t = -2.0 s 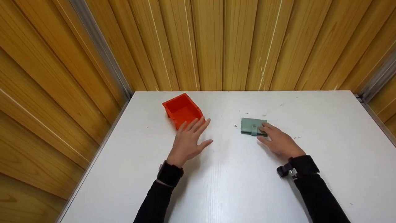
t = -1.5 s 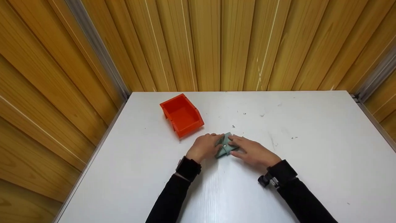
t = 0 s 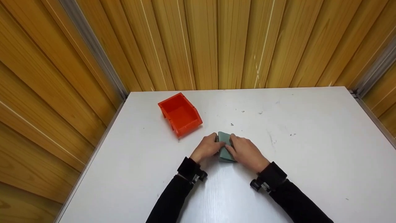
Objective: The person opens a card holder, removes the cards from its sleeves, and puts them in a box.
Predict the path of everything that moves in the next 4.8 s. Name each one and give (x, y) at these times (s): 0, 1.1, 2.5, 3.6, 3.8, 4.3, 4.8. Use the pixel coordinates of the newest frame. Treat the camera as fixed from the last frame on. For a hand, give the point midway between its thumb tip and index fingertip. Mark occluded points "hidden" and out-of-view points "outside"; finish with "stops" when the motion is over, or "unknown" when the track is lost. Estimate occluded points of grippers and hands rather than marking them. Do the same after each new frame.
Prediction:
black VIP card: hidden hidden hidden (225, 148) (227, 145) (234, 144) (235, 143)
left hand: (226, 145) (228, 144) (224, 144) (223, 139) (218, 138) (215, 143) (216, 143)
right hand: (231, 147) (245, 143) (250, 145) (251, 145) (255, 144) (264, 142) (265, 141)

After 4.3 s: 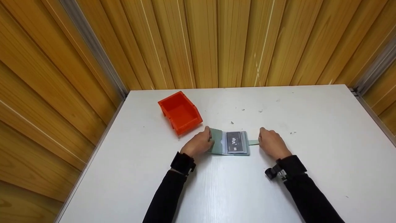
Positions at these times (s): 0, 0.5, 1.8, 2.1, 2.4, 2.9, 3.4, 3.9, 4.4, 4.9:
left hand: (215, 141) (216, 142) (216, 141) (216, 141) (223, 142) (231, 138) (232, 138) (233, 139) (233, 139) (229, 139)
right hand: (264, 140) (265, 139) (240, 143) stops

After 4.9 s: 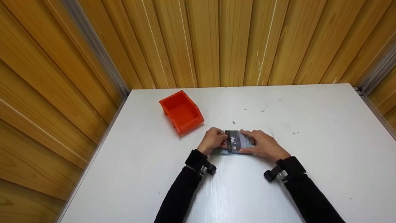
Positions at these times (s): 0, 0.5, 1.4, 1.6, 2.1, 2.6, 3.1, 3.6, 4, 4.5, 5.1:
black VIP card: (233, 141) (224, 140) (200, 108) (190, 105) (186, 109) (187, 113) (189, 114) hidden hidden hidden hidden
left hand: (231, 139) (222, 139) (197, 108) (187, 105) (183, 109) (184, 111) (186, 111) (187, 113) (189, 115) (189, 114) (193, 105)

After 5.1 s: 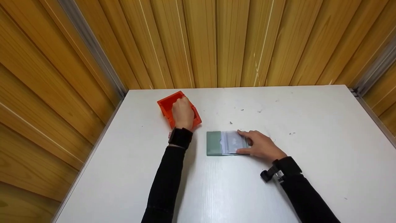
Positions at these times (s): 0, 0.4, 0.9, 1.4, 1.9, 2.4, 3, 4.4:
left hand: (190, 105) (205, 119) (219, 143) (219, 144) (218, 137) (217, 127) (220, 141) (233, 138)
right hand: (240, 144) (240, 144) (240, 144) (240, 146) (241, 145) (226, 149) (230, 148) (244, 144)

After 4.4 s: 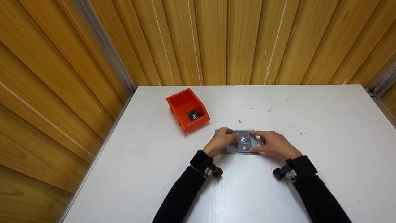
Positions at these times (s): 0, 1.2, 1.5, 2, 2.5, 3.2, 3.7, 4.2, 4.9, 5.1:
black VIP card: (243, 141) (243, 141) (241, 141) (236, 140) (230, 140) (222, 125) (202, 108) (189, 107) (192, 110) (194, 112)
left hand: (241, 137) (241, 140) (238, 140) (233, 140) (228, 139) (218, 126) (199, 110) (187, 109) (191, 111) (193, 110)

